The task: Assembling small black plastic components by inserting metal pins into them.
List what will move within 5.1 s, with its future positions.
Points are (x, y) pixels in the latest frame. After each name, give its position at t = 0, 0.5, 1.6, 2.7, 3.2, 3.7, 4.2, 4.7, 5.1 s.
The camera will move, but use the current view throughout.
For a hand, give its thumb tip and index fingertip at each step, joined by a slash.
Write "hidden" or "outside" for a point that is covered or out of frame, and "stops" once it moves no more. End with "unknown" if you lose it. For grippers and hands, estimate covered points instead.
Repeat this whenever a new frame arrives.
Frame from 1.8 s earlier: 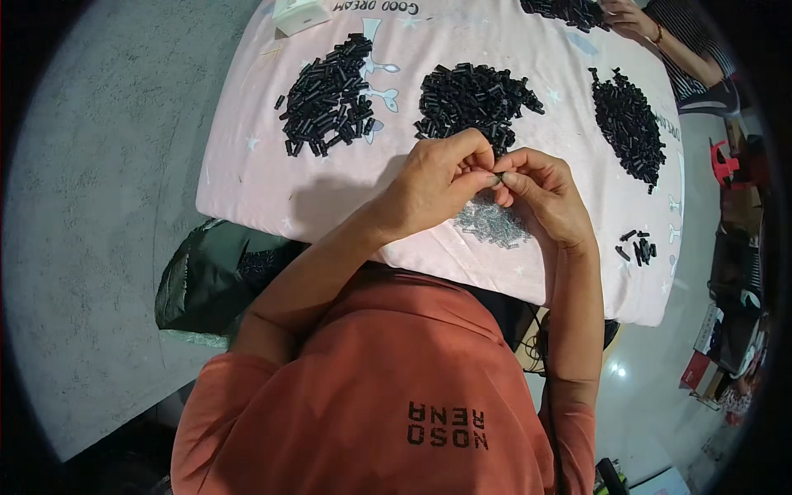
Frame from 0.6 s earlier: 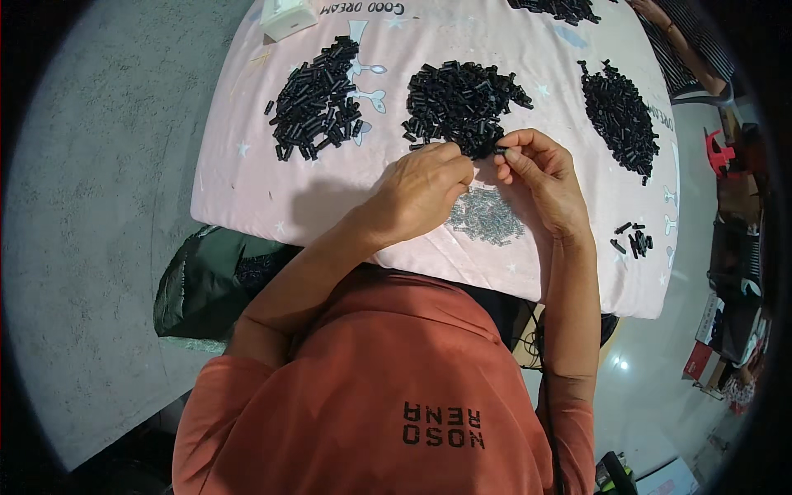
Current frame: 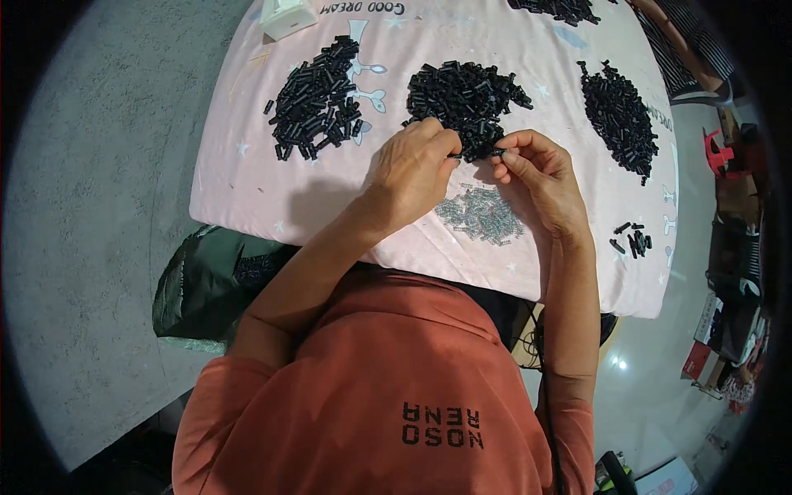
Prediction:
small black plastic shell: (499, 152) (503, 148) (500, 151) (492, 159) (490, 163) (490, 164) (493, 163) (493, 167) (491, 172)
small black plastic lever piece: hidden hidden (454, 164) (477, 162) (479, 168) (482, 170) (484, 172) (486, 174) (485, 180)
left hand: (449, 160)/(452, 152) (455, 159)/(462, 153) (447, 165)/(451, 159) (468, 172)/(474, 157) (467, 172)/(473, 167) (469, 171)/(473, 168) (472, 169)/(479, 164) (481, 185)/(487, 161) (480, 188)/(507, 159)

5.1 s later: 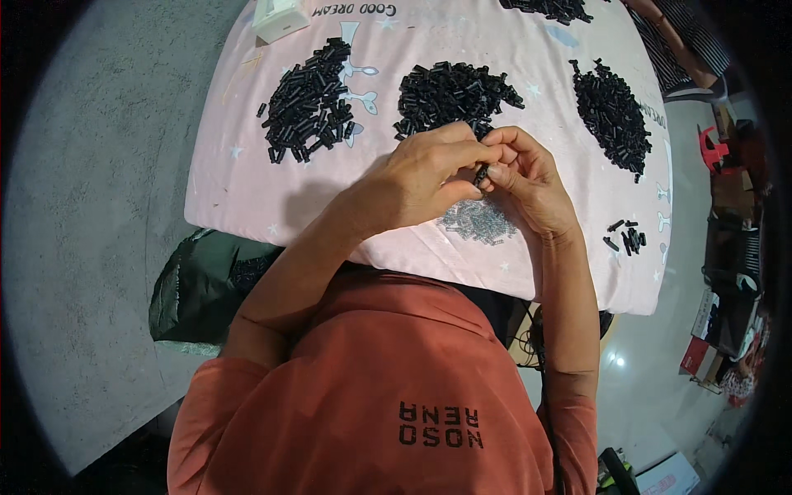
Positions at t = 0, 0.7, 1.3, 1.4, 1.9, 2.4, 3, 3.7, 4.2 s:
small black plastic shell: (483, 172) (489, 176) (494, 176) (484, 174) (350, 127) hidden hidden hidden hidden
small black plastic lever piece: (478, 181) (485, 182) (493, 183) (482, 179) (348, 131) hidden hidden hidden hidden
small black plastic shell: hidden hidden hidden hidden hidden hidden (479, 151) (490, 156) (494, 157)
left hand: (472, 188)/(498, 159) (481, 190)/(497, 165) (492, 184)/(497, 165) (477, 183)/(485, 161) (358, 133)/(360, 114) (448, 136)/(456, 124) (471, 152)/(474, 143) (486, 158)/(482, 148) (488, 161)/(484, 151)
right hand: (492, 168)/(485, 141) (494, 169)/(490, 148) (498, 174)/(494, 149) (495, 172)/(492, 147) (516, 139)/(513, 129) (517, 135)/(514, 127) (493, 153)/(494, 140) (497, 153)/(495, 147) (499, 156)/(498, 147)

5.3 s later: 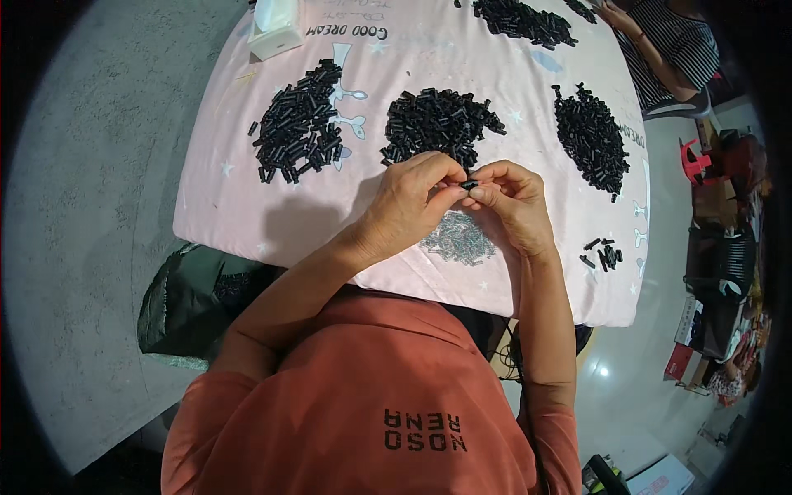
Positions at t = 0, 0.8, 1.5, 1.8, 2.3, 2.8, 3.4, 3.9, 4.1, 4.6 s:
small metal spring pin: hidden hidden hidden hidden hidden (440, 211) (453, 190) (460, 191) hidden hidden
left hand: (458, 190)/(457, 180) (461, 199)/(466, 177) (459, 196)/(468, 181) (455, 194)/(466, 182) (432, 196)/(437, 193) (432, 207)/(433, 204) (441, 189)/(443, 185) (452, 191)/(450, 186) (435, 174)/(435, 174) (436, 191)/(437, 184)
right hand: (473, 189)/(473, 174) (469, 192)/(467, 159) (472, 190)/(469, 166) (475, 186)/(467, 170) (479, 180)/(473, 171) (479, 180)/(474, 170) (472, 190)/(466, 181) (471, 191)/(466, 184) (477, 183)/(472, 176) (482, 175)/(477, 167)

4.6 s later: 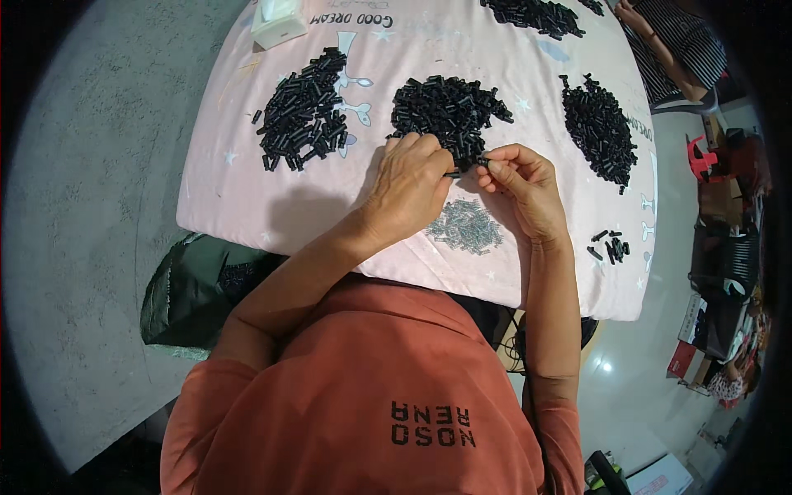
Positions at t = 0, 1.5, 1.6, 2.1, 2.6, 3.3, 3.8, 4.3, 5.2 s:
small black plastic shell: (484, 162) (485, 159) (485, 160) (482, 163) (480, 167) (478, 168) (475, 171) (476, 169) (470, 176)
small black plastic lever piece: hidden (430, 162) (428, 162) (436, 165) (412, 179) (413, 181) (433, 177) (439, 189) (449, 183)
small black plastic piece: (453, 174) (432, 182) (432, 182) (432, 182) (432, 182) (432, 182) (432, 182) hidden hidden
left hand: (442, 178)/(443, 172) (421, 166)/(430, 156) (420, 166)/(429, 157) (433, 169)/(435, 163) (407, 181)/(406, 177) (406, 185)/(404, 177) (421, 181)/(422, 175) (432, 190)/(437, 184) (438, 185)/(445, 176)
right hand: (489, 163)/(484, 155) (490, 163)/(484, 153) (490, 163)/(484, 153) (487, 165)/(481, 157) (484, 167)/(478, 161) (482, 169)/(476, 162) (479, 173)/(475, 165) (479, 173)/(475, 164) (474, 177)/(469, 170)

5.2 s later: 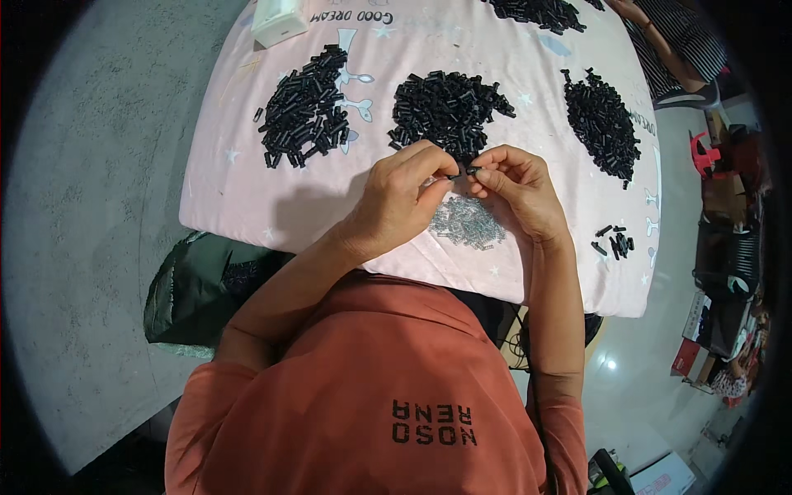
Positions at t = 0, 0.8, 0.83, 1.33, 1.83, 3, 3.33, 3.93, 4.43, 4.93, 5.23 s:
small black plastic shell: (473, 171) (471, 177) (471, 177) (471, 175) (468, 180) (475, 174) (475, 173) (476, 175) (476, 179) (473, 188) (474, 190)
small black plastic lever piece: (452, 178) (459, 182) (459, 182) hidden hidden (466, 183) (466, 181) (468, 183) (470, 185) (469, 197) (470, 197)
left hand: (441, 181)/(447, 171) (448, 184)/(454, 176) (448, 185)/(455, 176) (447, 183)/(453, 179) (443, 189)/(450, 188) (455, 187)/(461, 175) (463, 188)/(461, 176) (461, 191)/(463, 178) (462, 198)/(467, 177) (468, 210)/(483, 178) (468, 211)/(491, 176)

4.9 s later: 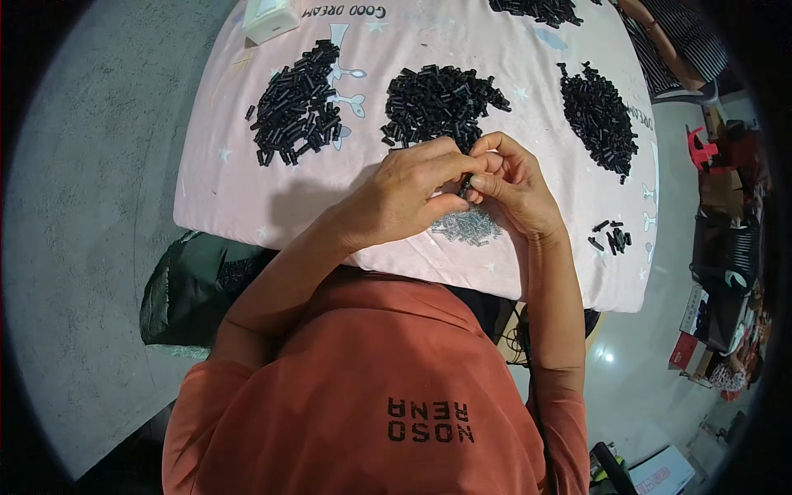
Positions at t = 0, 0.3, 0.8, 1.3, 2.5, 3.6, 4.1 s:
left hand: (462, 205)/(477, 173) (463, 206)/(485, 170) (465, 207)/(480, 173) (460, 201)/(472, 176) (460, 204)/(466, 187) (327, 113)/(320, 93) (409, 152)/(412, 146)
right hand: (473, 178)/(472, 154) (474, 178)/(473, 154) (475, 182)/(475, 158) (470, 182)/(468, 174) (466, 192)/(468, 185) (490, 162)/(479, 146) (503, 143)/(498, 138)

